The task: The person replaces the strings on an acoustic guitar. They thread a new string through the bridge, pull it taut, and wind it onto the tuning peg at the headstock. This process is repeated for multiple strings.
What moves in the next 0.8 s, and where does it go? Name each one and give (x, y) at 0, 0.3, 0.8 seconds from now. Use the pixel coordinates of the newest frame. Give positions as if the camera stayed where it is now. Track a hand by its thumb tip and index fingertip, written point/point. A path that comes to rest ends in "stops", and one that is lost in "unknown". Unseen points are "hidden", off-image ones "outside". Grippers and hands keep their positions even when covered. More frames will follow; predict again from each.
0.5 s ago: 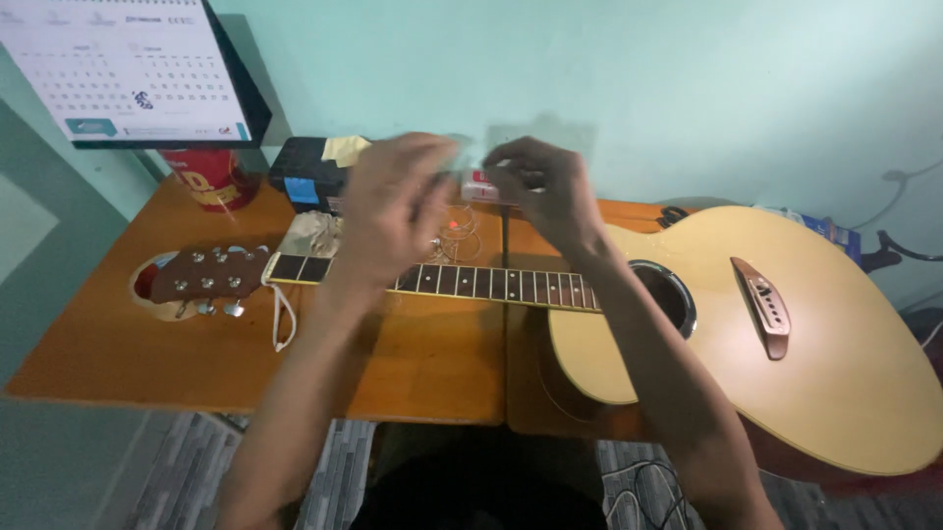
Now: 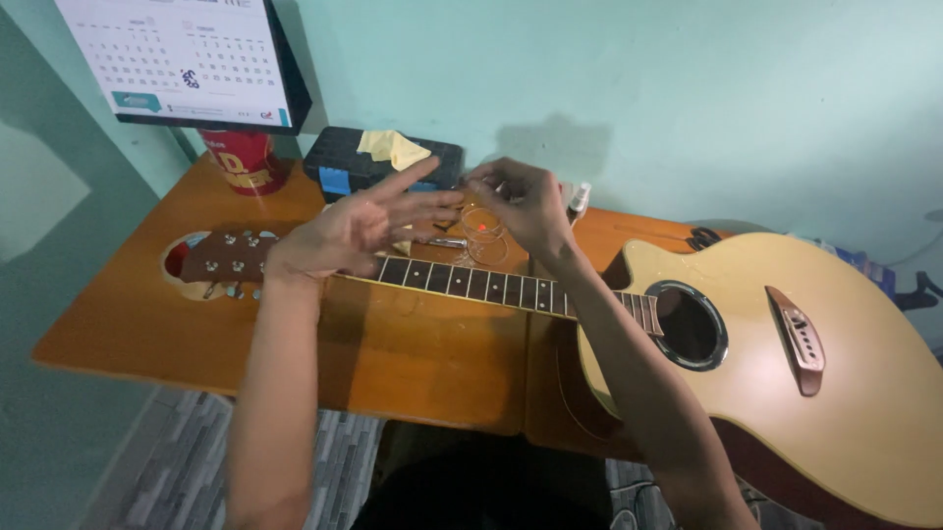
thin metal guitar string: (458, 191) (428, 204) (432, 220)
left hand: (381, 280)/(443, 164) (398, 203)/(409, 210) (435, 213)/(440, 222)
right hand: (466, 183)/(466, 177) (445, 198)/(442, 191) (444, 220)/(444, 212)

